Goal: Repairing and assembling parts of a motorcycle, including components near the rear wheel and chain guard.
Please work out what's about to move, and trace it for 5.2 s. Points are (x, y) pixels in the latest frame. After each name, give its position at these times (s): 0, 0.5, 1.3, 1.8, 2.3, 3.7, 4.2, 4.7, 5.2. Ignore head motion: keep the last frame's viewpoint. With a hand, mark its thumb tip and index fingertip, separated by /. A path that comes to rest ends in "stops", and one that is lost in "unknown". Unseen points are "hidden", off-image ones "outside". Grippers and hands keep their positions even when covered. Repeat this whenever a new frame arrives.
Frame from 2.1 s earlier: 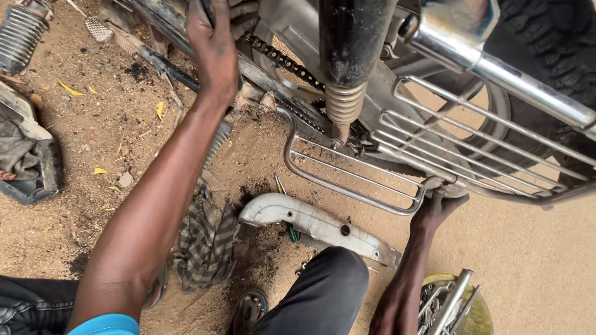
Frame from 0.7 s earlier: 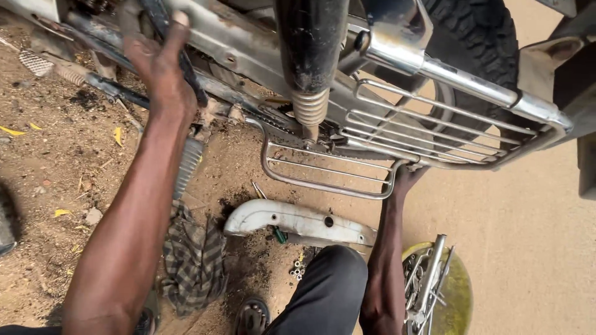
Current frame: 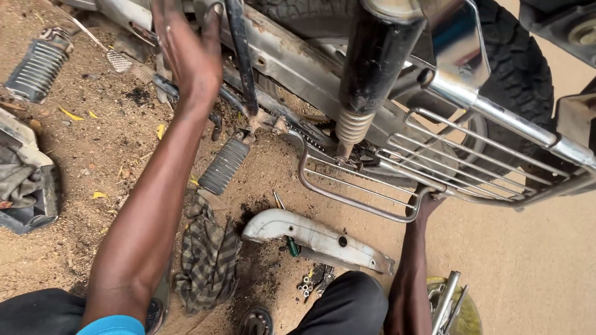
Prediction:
long silver upper chain guard: (312, 79) (312, 83) (315, 94) (322, 101) (315, 97) (334, 97) (343, 102) (345, 99) (344, 97)
left hand: (211, 13)/outside (230, 60)/(226, 36) (248, 57)/(252, 40) (244, 53)/(253, 47) (241, 30)/(248, 24) (257, 42)/(260, 33) (263, 38)/(266, 34) (270, 35)/(274, 38) (283, 35)/(278, 24)
right hand: (423, 176)/(446, 174) (429, 175)/(440, 171) (401, 175)/(410, 166) (409, 173)/(412, 166) (399, 172)/(405, 164) (409, 171)/(419, 161) (417, 169)/(434, 163) (416, 172)/(439, 170) (412, 174)/(435, 168)

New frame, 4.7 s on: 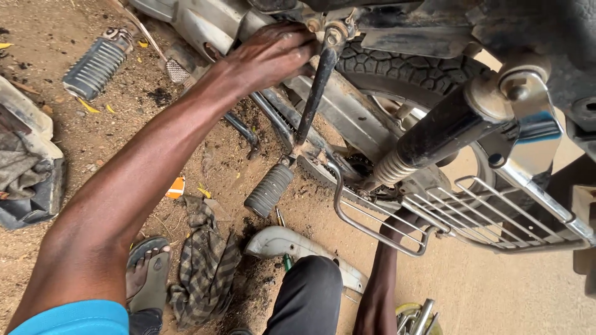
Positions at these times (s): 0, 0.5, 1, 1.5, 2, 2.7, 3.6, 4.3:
long silver upper chain guard: (359, 126) (356, 124) (361, 136) (359, 131) (339, 137) (335, 130) (326, 127) (336, 120)
left hand: (304, 56)/(306, 59) (312, 57)/(307, 45) (323, 67)/(317, 61) (307, 63)/(307, 68) (305, 59)/(307, 52) (256, 59)/(281, 48) unknown
right hand: (410, 203)/(432, 204) (407, 204)/(429, 202) (418, 211)/(434, 206) (416, 210)/(426, 205) (401, 214)/(416, 206) (393, 205)/(399, 199) (388, 202)/(392, 202) (395, 187)/(405, 183)

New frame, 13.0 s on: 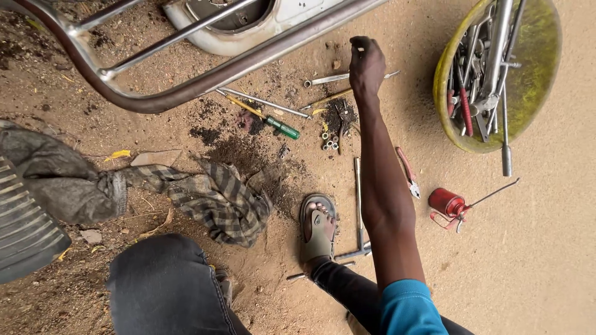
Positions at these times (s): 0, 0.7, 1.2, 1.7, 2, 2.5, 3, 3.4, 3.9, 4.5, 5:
small metal bolt: hidden hidden hidden (401, 124) (354, 170) (366, 190) (300, 132) (295, 151) hidden hidden hidden
right hand: (354, 41)/(352, 36) (355, 58)/(353, 51) (338, 86)/(338, 74) (422, 127)/(419, 102) (383, 175)/(377, 145) (419, 183)/(426, 162) (418, 125)/(418, 105) (362, 110)/(362, 104) (314, 79)/(314, 73) (308, 78)/(303, 74) (290, 81)/(292, 81)

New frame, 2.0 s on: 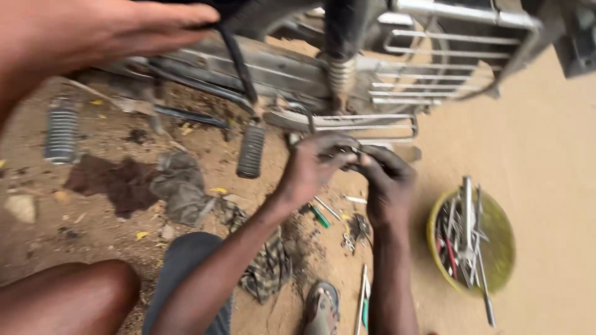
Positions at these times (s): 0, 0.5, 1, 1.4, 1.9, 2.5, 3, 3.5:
small metal bolt: (354, 152) (357, 157) (332, 154) (325, 166) hidden hidden hidden (318, 175)
left hand: (350, 158)/(354, 142) (354, 159)/(358, 148) (336, 158)/(337, 152) (332, 172)/(333, 169) (298, 194)/(298, 182) (287, 192)/(291, 180) (284, 184)/(292, 171) (319, 176)/(321, 165)
right hand: (365, 158)/(364, 150) (379, 168)/(383, 162) (390, 179)/(391, 171) (363, 196)/(364, 194) (336, 174)/(337, 170) (332, 171)/(329, 168) (321, 166)/(322, 168) (331, 179)/(330, 176)

